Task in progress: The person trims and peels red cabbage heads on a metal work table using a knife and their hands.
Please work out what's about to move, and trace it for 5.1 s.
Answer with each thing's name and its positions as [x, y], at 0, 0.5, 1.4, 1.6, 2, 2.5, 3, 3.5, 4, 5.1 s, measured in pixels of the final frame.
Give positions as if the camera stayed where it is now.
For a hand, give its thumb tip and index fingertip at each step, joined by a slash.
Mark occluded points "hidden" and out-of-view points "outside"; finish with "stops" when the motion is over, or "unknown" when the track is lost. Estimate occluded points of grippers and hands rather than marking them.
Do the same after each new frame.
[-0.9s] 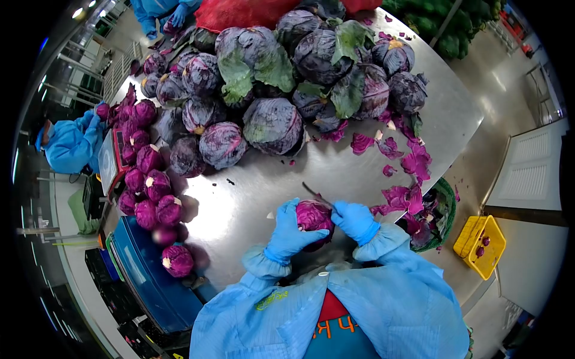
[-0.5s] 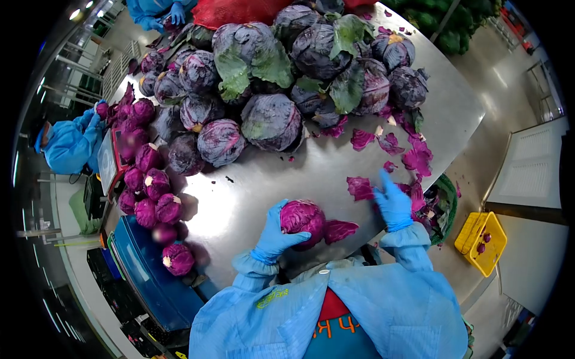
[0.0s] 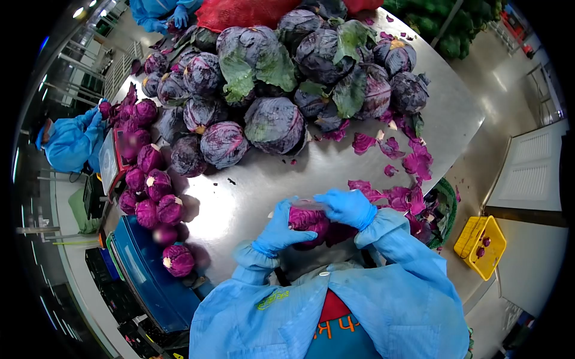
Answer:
trimmed red cabbage head: [307, 224] [305, 213] [333, 214] [334, 210] [336, 205] [337, 207] [339, 211] [333, 218] [337, 216] [324, 231]
curved knife: [314, 202] [341, 213] [339, 221] [342, 212] [340, 200] [355, 195] [355, 199] [348, 195] [341, 190] [358, 178]
ragged purple cabbage leaf: [361, 188] [361, 188] [361, 188] [361, 188] [361, 188] [361, 188] [361, 188] [426, 176] stops
cabbage leaf piece with white stem: hidden hidden hidden hidden hidden hidden [353, 202] [420, 188] [431, 194] [431, 194]
left hand: [311, 237]/[299, 202] [300, 206]/[278, 188] [345, 233]/[315, 195] [347, 229]/[316, 190] [351, 223]/[316, 187] [352, 223]/[320, 187] [351, 230]/[325, 192] [343, 238]/[325, 196] [352, 228]/[331, 195] [328, 253]/[326, 210]
right hand: [326, 211]/[318, 199] [330, 215]/[325, 211] [344, 229]/[349, 235] [347, 218]/[350, 229] [345, 214]/[353, 218] [347, 203]/[351, 188] [348, 203]/[351, 195] [385, 202]/[395, 180] [342, 203]/[343, 191] [360, 189]/[366, 187]

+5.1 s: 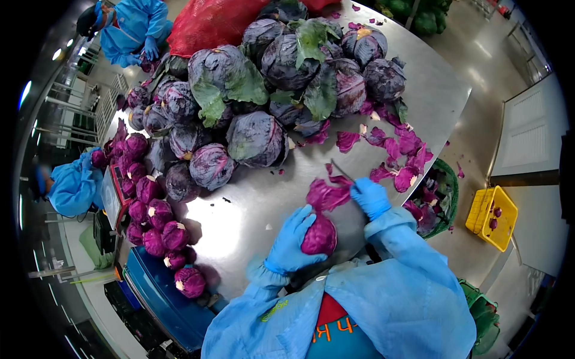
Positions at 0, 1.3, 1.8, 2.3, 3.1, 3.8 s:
trimmed red cabbage head: [317, 236] [301, 225] [297, 235] [311, 220] [320, 209] [319, 209]
curved knife: [347, 177] [310, 201] hidden hidden [333, 206] [349, 186]
large purple cabbage leaf: [327, 194] [372, 166] stops
large purple cabbage leaf: hidden hidden [332, 207] [393, 183] stops
left hand: [324, 257]/[315, 215] [315, 228]/[278, 215] [307, 243]/[279, 223] [320, 229]/[300, 195] [342, 222]/[296, 196] [340, 221]/[295, 196]
right hand: [351, 188]/[357, 184] [313, 215]/[312, 206] [354, 193]/[358, 192] [361, 209]/[362, 215] [337, 213]/[344, 218] [337, 195]/[347, 190]

